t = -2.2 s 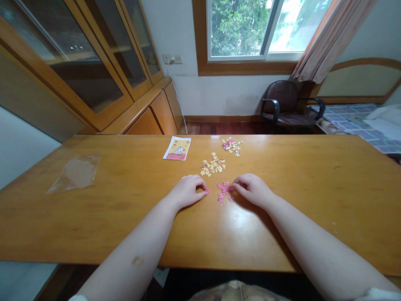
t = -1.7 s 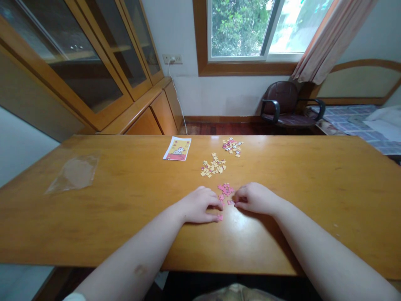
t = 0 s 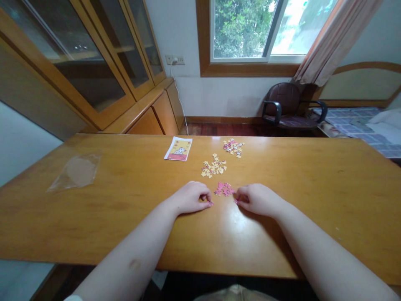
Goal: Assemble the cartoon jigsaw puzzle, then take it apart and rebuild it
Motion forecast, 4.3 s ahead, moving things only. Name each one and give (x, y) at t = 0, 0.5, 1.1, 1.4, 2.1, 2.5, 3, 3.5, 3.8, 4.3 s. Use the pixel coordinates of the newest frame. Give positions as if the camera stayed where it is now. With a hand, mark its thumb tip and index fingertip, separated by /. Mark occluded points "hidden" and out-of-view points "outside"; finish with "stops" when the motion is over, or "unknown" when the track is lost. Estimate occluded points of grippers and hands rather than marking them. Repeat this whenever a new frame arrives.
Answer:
pink puzzle piece: hidden hidden (225, 193) (225, 193) (225, 193) (223, 198) (222, 200) (224, 203) (224, 204) (221, 203)
left hand: (210, 205)/(209, 203) (212, 204)/(217, 194) (210, 198)/(214, 195) (210, 198)/(214, 195) (210, 198)/(214, 194) (211, 207)/(211, 205) (211, 208)/(212, 203) (214, 207)/(215, 202) (213, 208)/(212, 204) (218, 208)/(214, 205)
right hand: (239, 202)/(238, 203) (236, 196)/(231, 192) (232, 195)/(227, 188) (232, 195)/(228, 189) (232, 192)/(229, 187) (226, 199)/(225, 195) (224, 201)/(222, 199) (225, 206)/(225, 202) (224, 208)/(224, 206) (224, 203)/(221, 204)

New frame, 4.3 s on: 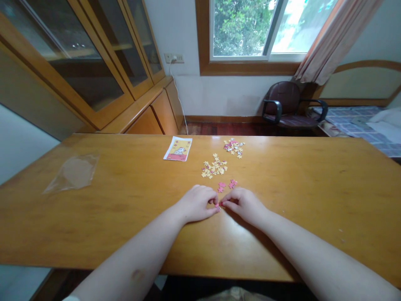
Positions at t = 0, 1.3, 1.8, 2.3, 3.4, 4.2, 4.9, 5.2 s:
pink puzzle piece: (221, 204) (220, 203) (219, 203) (216, 201) (212, 199) stops
left hand: (219, 209)/(215, 206) (218, 209)/(215, 205) (219, 210)/(215, 205) (216, 208)/(216, 202) (207, 190)/(213, 188) (207, 188)/(213, 187) (206, 188)/(207, 188) (205, 190)/(206, 190)
right hand: (225, 203)/(222, 205) (225, 204)/(223, 207) (225, 209)/(222, 211) (234, 189)/(231, 191) (236, 188)/(232, 190) (235, 187)/(233, 189) (220, 221)/(215, 198) (220, 223)/(213, 199)

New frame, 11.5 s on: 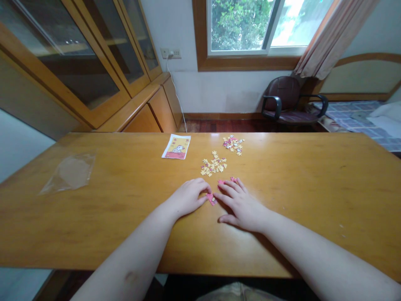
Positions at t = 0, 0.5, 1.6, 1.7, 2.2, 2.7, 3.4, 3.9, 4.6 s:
left hand: (208, 196)/(210, 196) (211, 198)/(210, 195) (254, 256)/(251, 254) (264, 257)/(260, 249) (257, 239)/(252, 208) (257, 239)/(252, 211) stops
right hand: (219, 222)/(214, 195) (221, 214)/(218, 197) (240, 189)/(234, 190) (243, 192)/(236, 195) (238, 191)/(233, 191) (235, 188)/(232, 187) (238, 192)/(239, 191) stops

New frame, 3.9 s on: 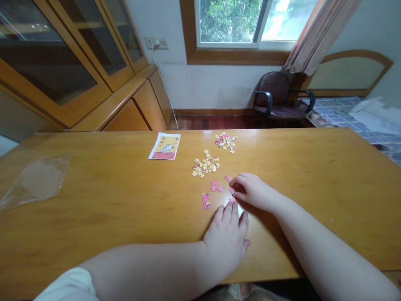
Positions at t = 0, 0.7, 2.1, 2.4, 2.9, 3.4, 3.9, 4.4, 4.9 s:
pink puzzle piece: (227, 178) (227, 178) (227, 178) (227, 178) (231, 182) (229, 187) (229, 191) stops
right hand: (234, 192)/(233, 189) (232, 190)/(232, 193) (229, 195)/(229, 197) (232, 182)/(225, 178) (231, 181)/(230, 181) (231, 187)/(233, 187) (232, 190)/(231, 191) stops

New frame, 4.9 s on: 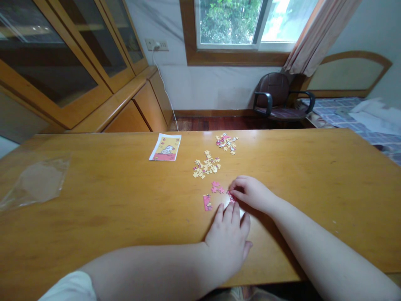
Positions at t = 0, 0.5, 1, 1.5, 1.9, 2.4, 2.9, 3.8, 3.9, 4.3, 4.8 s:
small pink puzzle piece: (222, 191) (222, 191) (221, 191) (219, 194) (219, 199) hidden hidden hidden hidden hidden (220, 199)
left hand: (254, 242)/(246, 215) (254, 241)/(247, 214) (257, 249)/(252, 243) (257, 249)/(253, 243) (256, 248)/(252, 243) (227, 207)/(223, 204) (219, 199)/(214, 197) (220, 202)/(219, 197) (221, 201)/(220, 197) (221, 201)/(221, 197) (215, 192)/(214, 189)
right hand: (233, 192)/(231, 195) (231, 190)/(231, 192) (227, 197)/(220, 195) (225, 197)/(219, 197) (221, 201)/(220, 197) (234, 204)/(231, 190) (230, 202)/(226, 189) (226, 202)/(221, 192) (226, 202)/(221, 192) (226, 202)/(222, 191) (224, 199)/(222, 191)

